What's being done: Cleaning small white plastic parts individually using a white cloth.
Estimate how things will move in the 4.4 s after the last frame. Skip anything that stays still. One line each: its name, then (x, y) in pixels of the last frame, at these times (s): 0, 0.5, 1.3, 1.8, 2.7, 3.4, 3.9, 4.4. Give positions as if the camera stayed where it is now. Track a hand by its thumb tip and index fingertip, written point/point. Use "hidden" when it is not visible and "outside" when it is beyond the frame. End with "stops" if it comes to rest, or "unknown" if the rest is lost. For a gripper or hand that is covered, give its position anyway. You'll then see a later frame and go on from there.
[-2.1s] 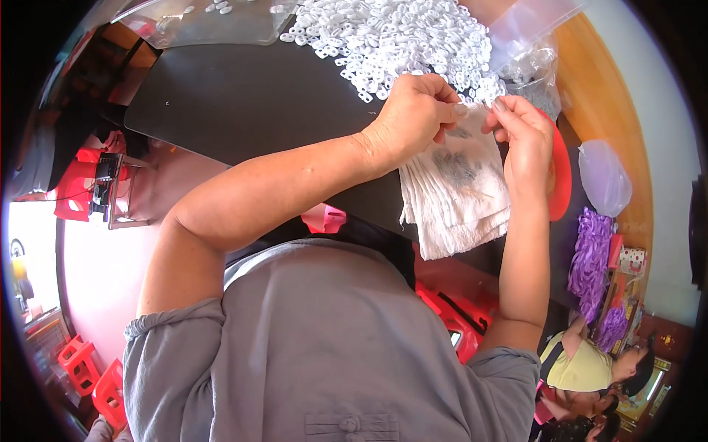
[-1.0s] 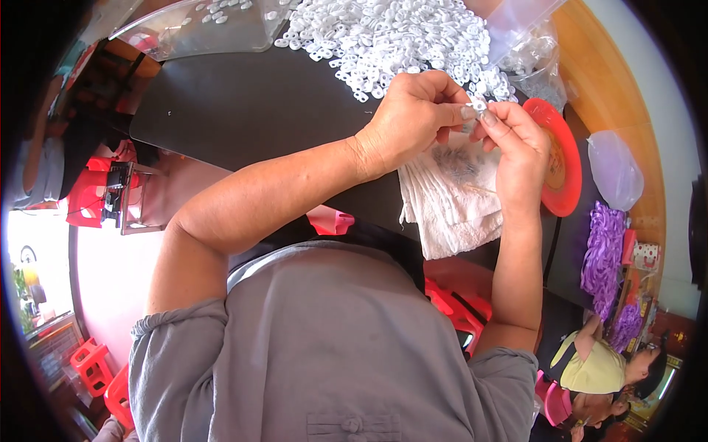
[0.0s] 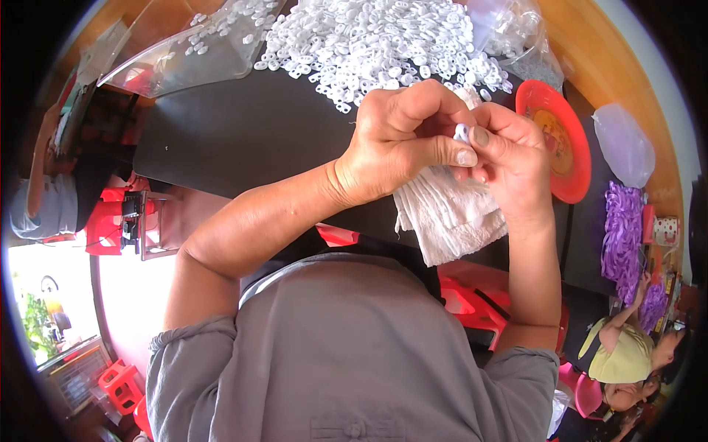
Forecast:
small white plastic part: (461, 134) (463, 123) (459, 115) (463, 97) (475, 100) (466, 99) (463, 103) (469, 103)
left hand: (470, 159)/(467, 132) (470, 149)/(465, 117) (471, 143)/(467, 116) (455, 103)/(448, 107) (448, 104)/(447, 110) (451, 111)/(449, 110) (458, 104)/(451, 111) (458, 102)/(448, 111)
right hand: (475, 123)/(459, 132) (481, 110)/(461, 117) (476, 112)/(457, 120) (473, 101)/(467, 106) (486, 96)/(476, 101) (476, 100)/(469, 106) (470, 100)/(464, 109) (475, 95)/(467, 110)

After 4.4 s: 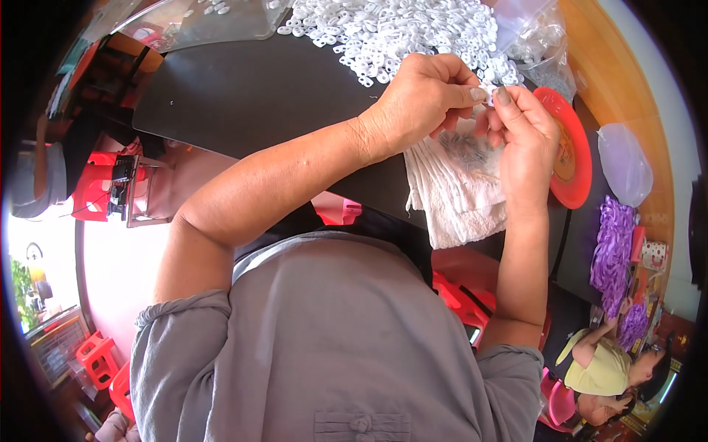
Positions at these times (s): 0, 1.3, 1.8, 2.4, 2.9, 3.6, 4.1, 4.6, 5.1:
small white plastic part: (492, 96) (496, 100) (489, 114) (491, 104) (458, 46) hidden hidden hidden hidden
left hand: (482, 93)/(471, 100) (493, 109)/(489, 96) (500, 135)/(492, 105) (501, 125)/(496, 98) (464, 53)/(454, 42) (403, 93)/(405, 82) (415, 113)/(409, 107) (439, 124)/(431, 132) (458, 112)/(452, 131)
right hand: (499, 90)/(488, 103) (513, 94)/(498, 108) (504, 105)/(487, 123) (507, 103)/(487, 119) (506, 97)/(496, 109) (441, 117)/(438, 111) (455, 118)/(454, 112) (457, 125)/(455, 116) (466, 127)/(472, 118)

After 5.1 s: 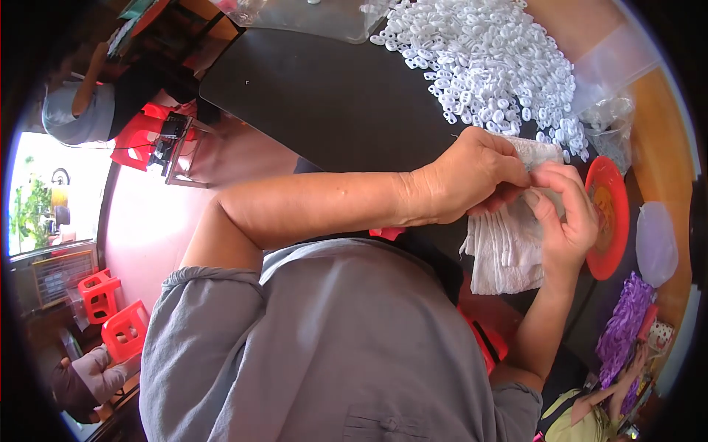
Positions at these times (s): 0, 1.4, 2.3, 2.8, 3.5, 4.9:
small white plastic part: hidden hidden hidden (465, 86) (545, 160) (540, 163)
left hand: (531, 176)/(521, 191) (430, 92)/(428, 79) (434, 85)/(434, 72) (463, 96)/(460, 87) (543, 159)/(539, 158) (536, 163)/(527, 164)
right hand: (533, 190)/(541, 184) (538, 185)/(541, 181) (537, 187)/(539, 180) (543, 184)/(544, 177) (556, 169)/(554, 166) (549, 166)/(548, 166)

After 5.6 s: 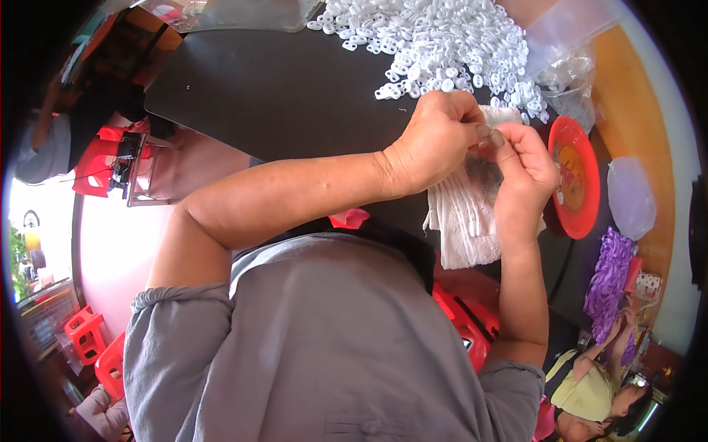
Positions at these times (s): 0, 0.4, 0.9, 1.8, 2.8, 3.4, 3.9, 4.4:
small white plastic part: (488, 135) (490, 139) (496, 142) (485, 131) (501, 131) (507, 140) (510, 154) (507, 162)
small white plastic part: hidden hidden (478, 81) (474, 83) (517, 134) (516, 132) (517, 153) (511, 160)
left hand: (484, 130)/(479, 137) (488, 139)/(479, 144) (486, 139)/(478, 144) (483, 132)/(477, 139) (498, 128)/(489, 131) (507, 137)/(499, 140) (515, 173)/(518, 146) (515, 186)/(515, 156)
right hand: (497, 134)/(493, 132) (497, 79)/(494, 72) (486, 81)/(482, 73) (476, 81)/(485, 79) (525, 136)/(514, 134) (522, 139)/(511, 138) (530, 154)/(514, 154) (523, 159)/(505, 165)

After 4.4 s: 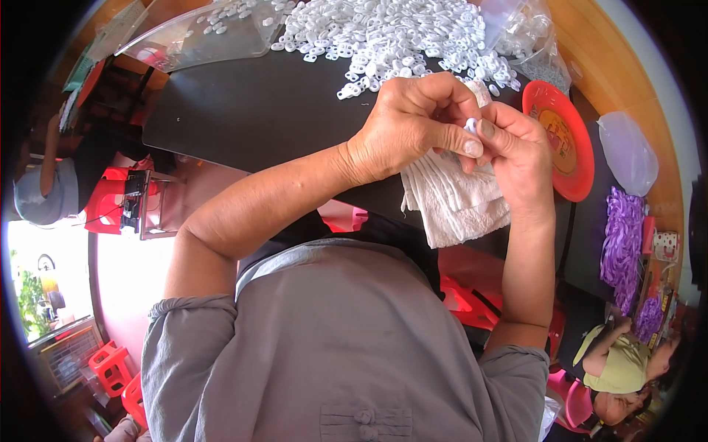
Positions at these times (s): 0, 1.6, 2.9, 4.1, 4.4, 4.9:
left hand: (480, 147)/(474, 120) outside (401, 115)/(392, 106) (469, 82)/(466, 91) (471, 82)/(468, 89) (464, 98)/(462, 104)
right hand: (482, 120)/(469, 132) (487, 98)/(480, 102) (483, 117)/(481, 117) (486, 103)/(490, 98) (486, 98)/(488, 95) (482, 101)/(482, 98)

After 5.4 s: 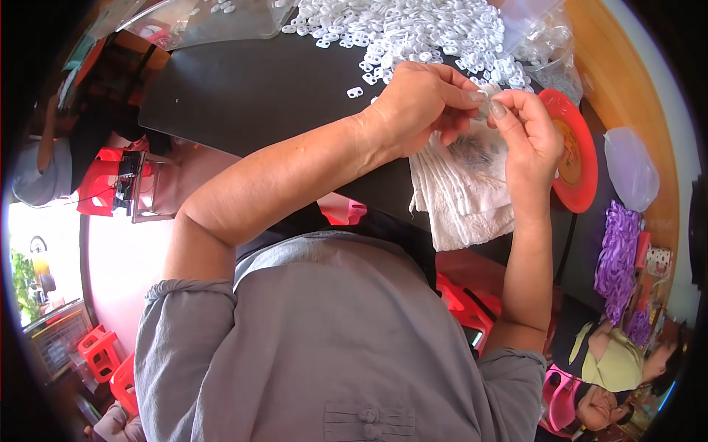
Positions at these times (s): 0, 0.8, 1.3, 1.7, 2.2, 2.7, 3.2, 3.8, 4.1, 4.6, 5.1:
small white plastic part: (485, 97) (482, 103) (475, 101) (475, 96) (477, 107) (479, 111) (476, 108) (474, 102) stops
left hand: (477, 95)/(471, 97) (481, 104)/(472, 107) (476, 102)/(471, 107) (471, 99)/(464, 101) (473, 109)/(466, 111) (474, 112)/(468, 115) (471, 110)/(464, 114) (470, 107)/(465, 109) stops
right hand: (496, 106)/(496, 102) (490, 106)/(496, 105) (486, 105)/(481, 105) (491, 102)/(484, 103) (489, 108)/(491, 106) (485, 109)/(480, 112) (493, 63)/(485, 49) (488, 64)/(486, 59) (493, 62)/(486, 60) (493, 65)/(488, 59) (502, 61)/(505, 59)

